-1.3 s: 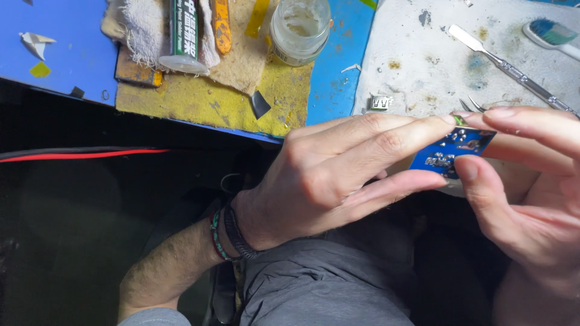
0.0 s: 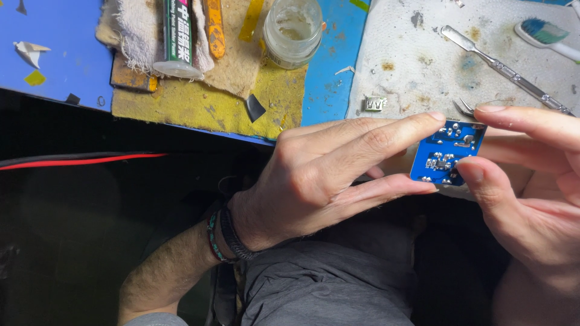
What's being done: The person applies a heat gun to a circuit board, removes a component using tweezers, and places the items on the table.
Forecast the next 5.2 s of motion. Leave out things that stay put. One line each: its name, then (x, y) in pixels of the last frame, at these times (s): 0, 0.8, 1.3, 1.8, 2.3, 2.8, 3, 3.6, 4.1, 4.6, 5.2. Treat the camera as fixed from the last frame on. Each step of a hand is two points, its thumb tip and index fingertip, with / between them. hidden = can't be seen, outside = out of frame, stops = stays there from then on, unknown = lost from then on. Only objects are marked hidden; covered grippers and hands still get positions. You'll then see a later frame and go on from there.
small blue and cream circuit board: (448, 152) (446, 146) (453, 154) (451, 156) (452, 154) (451, 155) (444, 150) (443, 149) (444, 146) (429, 148) (425, 146)
left hand: (432, 187)/(434, 127) (424, 165)/(441, 128) (411, 156)/(438, 141) (414, 156)/(438, 142) (415, 151)/(438, 143) (420, 163)/(435, 152) (419, 158)/(427, 148) (416, 158)/(426, 152) (409, 160)/(430, 152) (403, 167)/(430, 158) (411, 180)/(424, 164)
right hand: (464, 164)/(494, 111) (451, 160)/(498, 132) (449, 152)/(469, 153) (454, 161)/(471, 154) (456, 158)/(473, 152) (461, 153)/(473, 143) (453, 151)/(470, 137) (462, 154)/(482, 139) (456, 147)/(479, 142) (436, 147)/(449, 143) (440, 141)/(451, 136)

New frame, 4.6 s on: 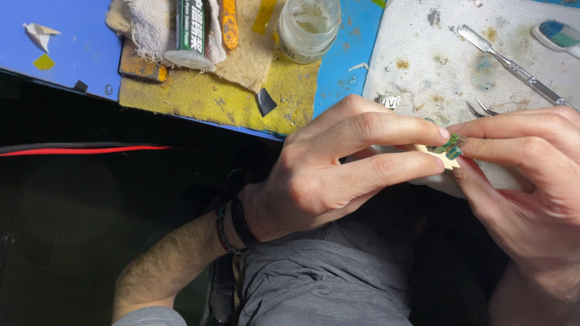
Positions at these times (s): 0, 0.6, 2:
small blue and cream circuit board: (441, 149) (437, 146) (450, 142)
left hand: (419, 167)/(446, 159) (424, 180)/(438, 165) (416, 189)/(445, 174)

